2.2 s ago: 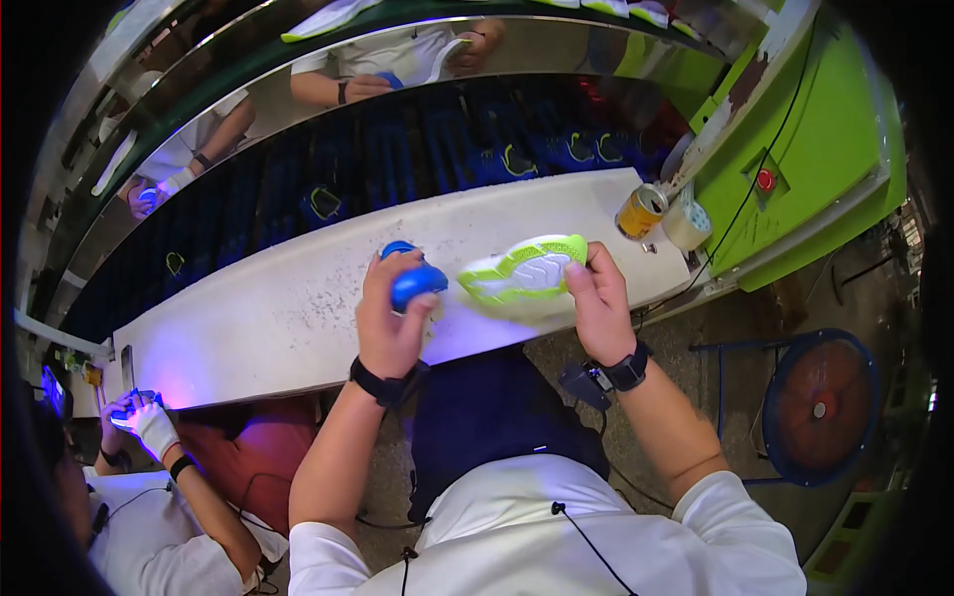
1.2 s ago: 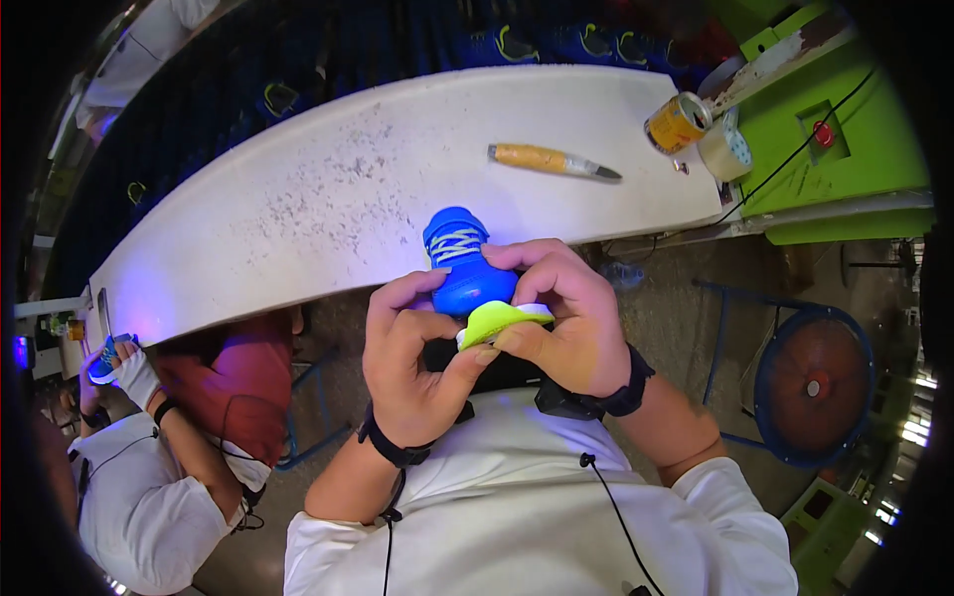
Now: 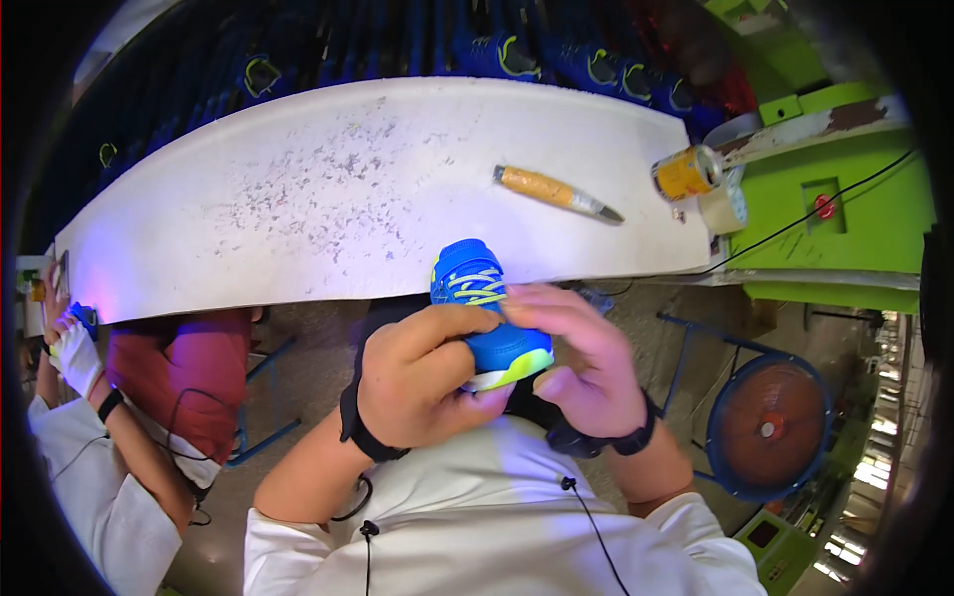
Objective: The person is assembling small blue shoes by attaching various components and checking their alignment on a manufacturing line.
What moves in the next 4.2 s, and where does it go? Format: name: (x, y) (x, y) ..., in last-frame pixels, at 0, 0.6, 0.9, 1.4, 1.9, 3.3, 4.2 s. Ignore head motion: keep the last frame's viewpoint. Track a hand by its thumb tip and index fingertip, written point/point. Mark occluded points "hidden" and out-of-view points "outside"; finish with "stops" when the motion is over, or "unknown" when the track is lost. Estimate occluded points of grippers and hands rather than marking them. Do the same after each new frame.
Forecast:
small blue shoe upper: (484, 310) (527, 269) (528, 264) (401, 322) (432, 326) (386, 277) (466, 236)
white and lime shoe sole: (510, 370) (548, 303) (543, 299) (408, 363) (438, 396) (425, 266) (500, 234)
left hand: (497, 381)/(458, 377) (512, 324)/(491, 305) (512, 319)/(492, 295) (418, 400)/(354, 343) (466, 433)/(396, 357) (417, 302)/(385, 246) (483, 298)/(423, 235)
right hand: (528, 373)/(507, 311) (611, 255)/(571, 257) (549, 287)/(573, 248) (438, 385)/(434, 306) (443, 396)/(468, 372) (393, 330)/(365, 208) (490, 228)/(441, 130)

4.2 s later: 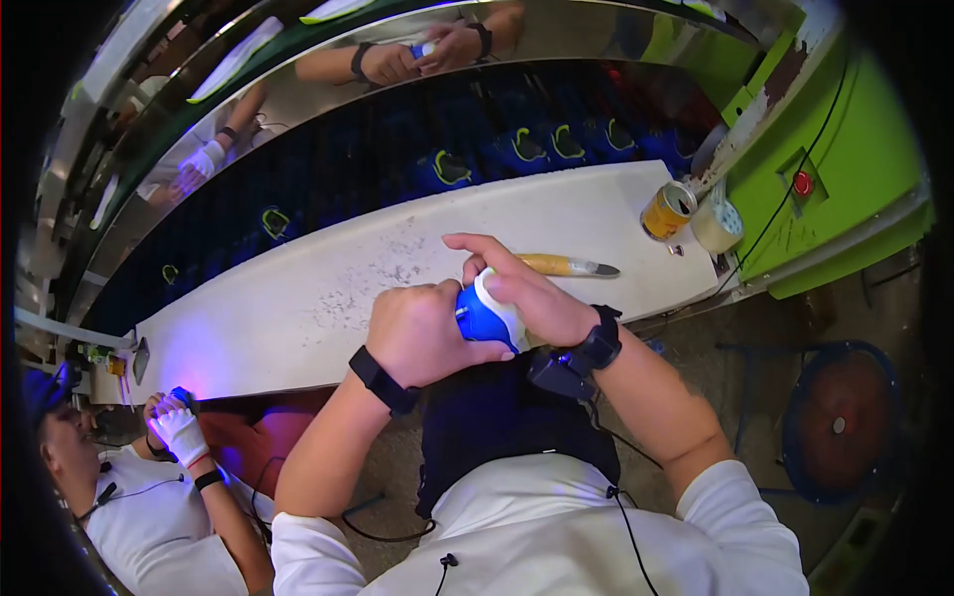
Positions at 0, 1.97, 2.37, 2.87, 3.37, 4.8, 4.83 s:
small blue shoe upper: (520, 148) (520, 148) (497, 148) (394, 261) (424, 304) (487, 353) (489, 355)
white and lime shoe sole: outside outside outside outside outside (512, 400) (513, 404)
left hand: (503, 357)/(455, 318) (403, 390)/(393, 380) (360, 381)/(356, 376) (427, 366)/(387, 307) (427, 361)/(415, 328) (499, 413)/(470, 397) (499, 417)/(471, 401)
right hand: (487, 307)/(448, 244) outside (492, 162)/(504, 134) (404, 209)/(366, 172) outside (511, 407)/(526, 382) (511, 411)/(528, 386)

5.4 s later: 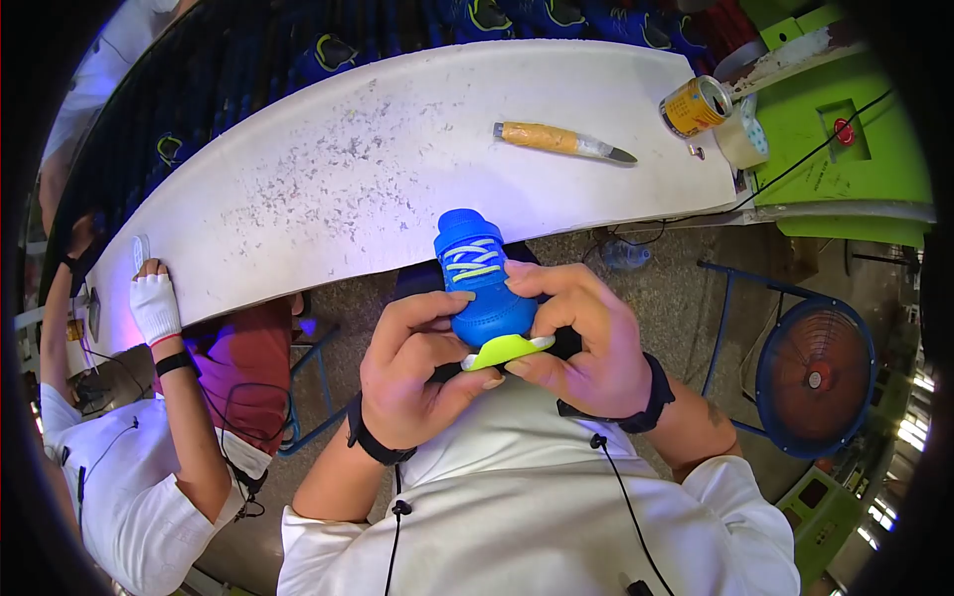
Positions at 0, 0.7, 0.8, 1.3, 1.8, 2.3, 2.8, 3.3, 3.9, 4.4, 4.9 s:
small blue shoe upper: (480, 280) (482, 266) (474, 261) (488, 237) (421, 281) (527, 252) (464, 243) (401, 226) (380, 235) (338, 243) (415, 185)
white and lime shoe sole: (507, 352) (510, 336) (506, 330) (533, 277) (422, 331) (559, 294) (487, 279) (457, 247) (429, 192) (381, 196) (457, 163)
left hand: (499, 376)/(461, 350) (501, 357)/(463, 353) (505, 347)/(468, 344) (547, 310)/(504, 275) (474, 349)/(426, 272) (451, 361)/(394, 303) (418, 345)/(385, 300) (430, 270)/(377, 203) (449, 260)/(399, 205) (435, 265)/(377, 227) (466, 232)/(402, 165)
right hand: (512, 366)/(538, 333) (524, 351)/(540, 304) (532, 344)/(529, 275) (582, 241)/(542, 259) (484, 321)/(462, 262) (448, 341)/(484, 307) (437, 319)/(459, 274) (505, 176)/(499, 158) (435, 230)/(400, 177) (398, 246)/(352, 132) (437, 116)/(378, 88)

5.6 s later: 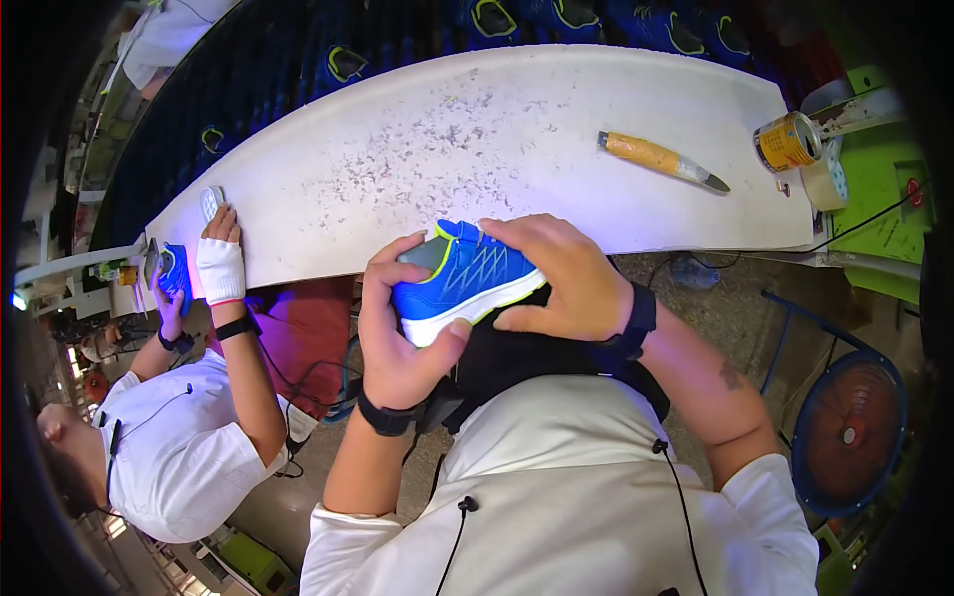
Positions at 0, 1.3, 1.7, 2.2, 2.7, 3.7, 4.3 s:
small blue shoe upper: (569, 15) (569, 15) (569, 15) (569, 15) (517, 11) (502, 202) (492, 155)
left hand: (471, 327)/(422, 275) (411, 281)/(408, 271) (427, 310)/(423, 300) (463, 299)/(457, 285) (423, 249)/(416, 234) (526, 263)/(549, 223) (546, 142)/(525, 105)

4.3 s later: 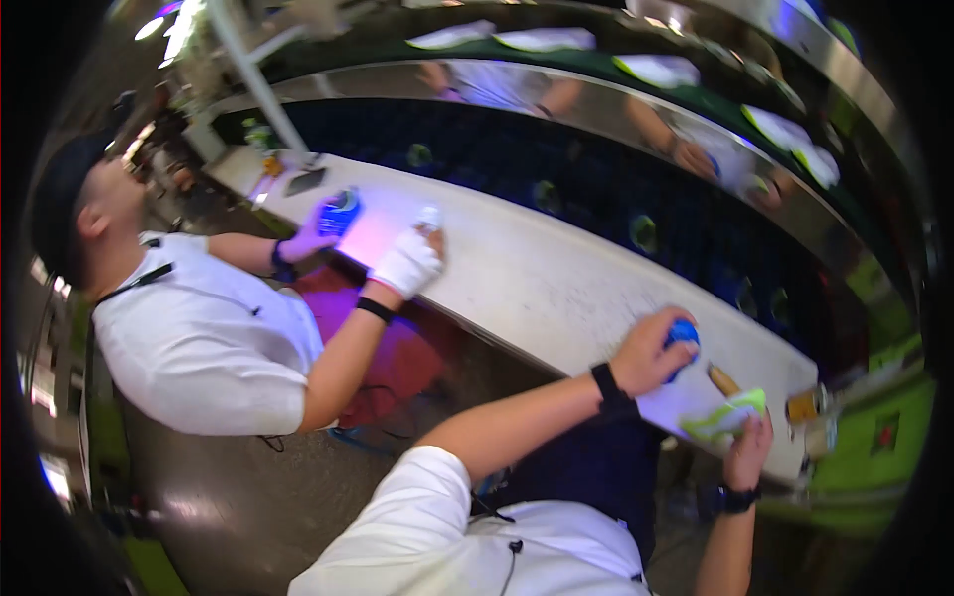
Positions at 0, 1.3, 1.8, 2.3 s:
small blue shoe upper: (681, 343) (637, 430) (649, 436) (676, 424)
white and lime shoe sole: (724, 416) (653, 467) (666, 465) (694, 445)
left hand: (688, 349)/(687, 324) (639, 473)/(633, 450) (660, 464)/(653, 449) (682, 457)/(674, 428)
right hand: (749, 416)/(741, 408) (653, 475)/(676, 463) (670, 471)/(693, 444) (733, 423)/(701, 426)

